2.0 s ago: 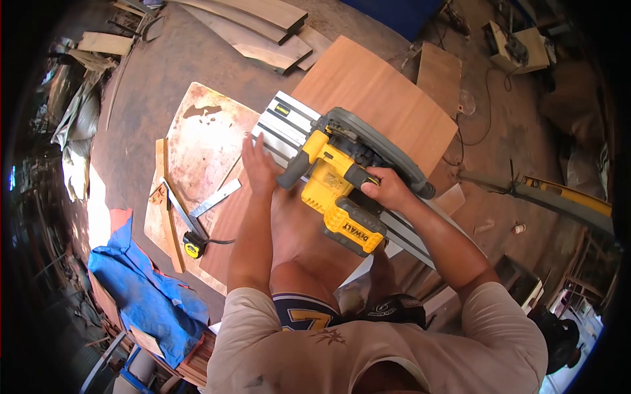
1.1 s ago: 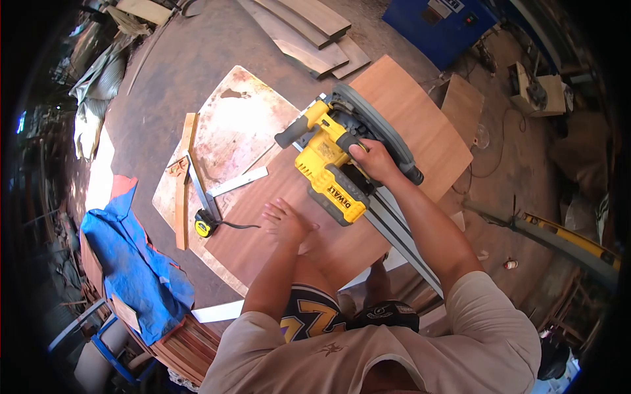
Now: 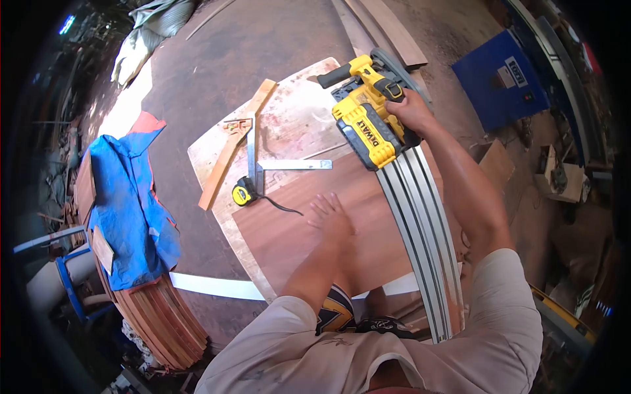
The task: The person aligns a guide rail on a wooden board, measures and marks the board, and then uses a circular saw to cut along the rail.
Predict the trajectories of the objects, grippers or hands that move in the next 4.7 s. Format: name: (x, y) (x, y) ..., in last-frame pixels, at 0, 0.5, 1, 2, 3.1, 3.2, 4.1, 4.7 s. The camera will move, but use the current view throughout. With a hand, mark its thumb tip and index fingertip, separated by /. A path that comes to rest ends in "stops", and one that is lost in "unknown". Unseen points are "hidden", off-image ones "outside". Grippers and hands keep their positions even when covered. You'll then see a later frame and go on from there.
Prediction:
yellow and black DeWalt circular saw: (375, 108) (308, 106) (293, 101) stops
aluminium guide rail with black stripes: (416, 209) (416, 209) (416, 209) (498, 285) (493, 266) (491, 267) (485, 277) (485, 277)
left hand: (357, 229)/(330, 194) (355, 230)/(329, 194) (357, 230)/(331, 194) (347, 230)/(324, 193) (366, 264)/(341, 234) (366, 264)/(341, 234) (379, 255)/(392, 259) (237, 306)/(245, 292)
right hand: (385, 104)/(384, 100) (320, 96)/(311, 89) (435, 147)/(442, 139) (505, 275)/(510, 281) (500, 252)/(507, 250) (500, 253)/(506, 250) (412, 263)/(415, 244) (205, 317)/(207, 296)

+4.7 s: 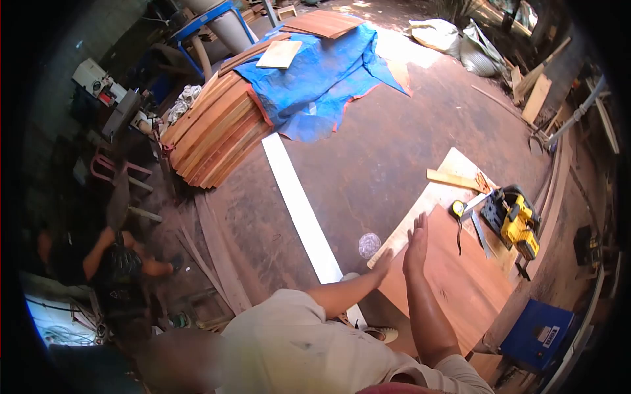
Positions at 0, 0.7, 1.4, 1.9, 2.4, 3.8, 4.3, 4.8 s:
yellow and black tape measure: (457, 209) (457, 209) (457, 209) (457, 209) (458, 204) (398, 282) (452, 335) (455, 339)
left hand: (392, 246)/(394, 246) (281, 269)/(280, 267) (283, 189)/(281, 195) (291, 186)/(297, 185) (292, 235)/(291, 231) (332, 211)/(325, 210) (369, 268)/(366, 268) (370, 277)/(367, 276)
right hand: (422, 230)/(420, 221) (432, 303)/(435, 305) (367, 238)/(374, 241) (387, 250)/(394, 253) (451, 204)/(464, 203) (389, 295)/(395, 280) (448, 343)/(448, 331) (451, 347)/(449, 332)

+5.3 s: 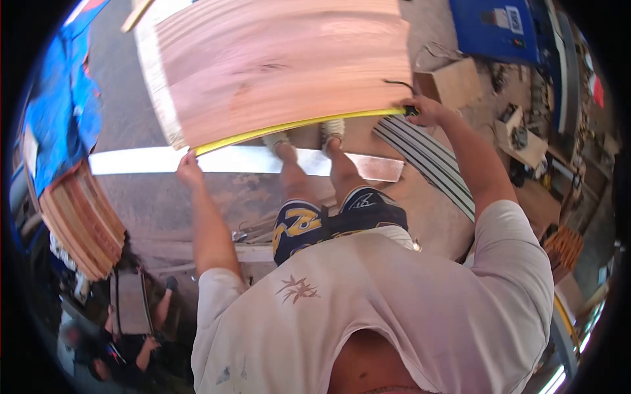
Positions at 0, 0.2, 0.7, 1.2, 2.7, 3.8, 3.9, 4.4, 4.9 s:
yellow and black tape measure: (410, 109) (429, 107) (424, 107) (425, 110) (421, 103) (426, 104) (424, 103) (428, 107) (430, 106)
left hand: (192, 151)/(192, 153) (191, 150)/(190, 152) (205, 149)/(181, 147) (215, 144)/(208, 140) (206, 138)/(197, 141) (222, 136)/(208, 139) (219, 139)/(206, 139) (243, 143)/(213, 143) (318, 139)/(292, 120)
right hand: (409, 120)/(402, 105) (426, 117)/(419, 102) (424, 115)/(418, 100) (422, 113)/(416, 100) (424, 114)/(421, 101) stops

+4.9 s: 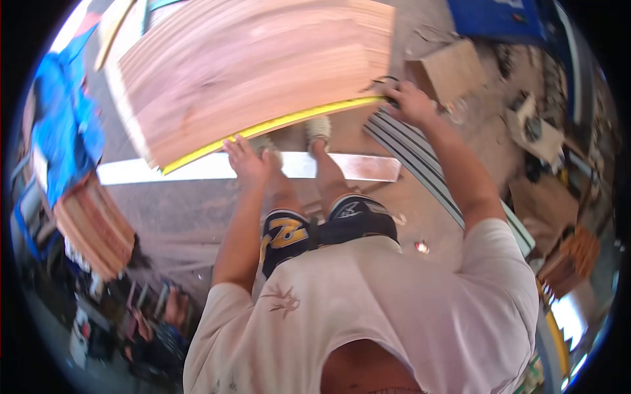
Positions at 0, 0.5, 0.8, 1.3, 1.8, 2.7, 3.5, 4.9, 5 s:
yellow and black tape measure: (391, 98) (394, 98) (394, 98) (394, 96) (385, 102) (281, 163) (250, 163) (331, 83) (323, 87)
left hand: (269, 150)/(238, 135) (300, 151)/(278, 122) (299, 151)/(278, 122) (300, 152)/(277, 123) (295, 154)/(275, 126) (185, 228)/(184, 223) (177, 225)/(179, 220) (256, 201)/(256, 204) (252, 210)/(253, 212)
right hand: (389, 107)/(385, 92) (395, 106)/(387, 93) (395, 106)/(387, 93) (395, 108)/(386, 93) (391, 108)/(383, 92) (265, 168)/(262, 162) (234, 167)/(236, 158) (308, 82)/(305, 78) (299, 85)/(296, 81)

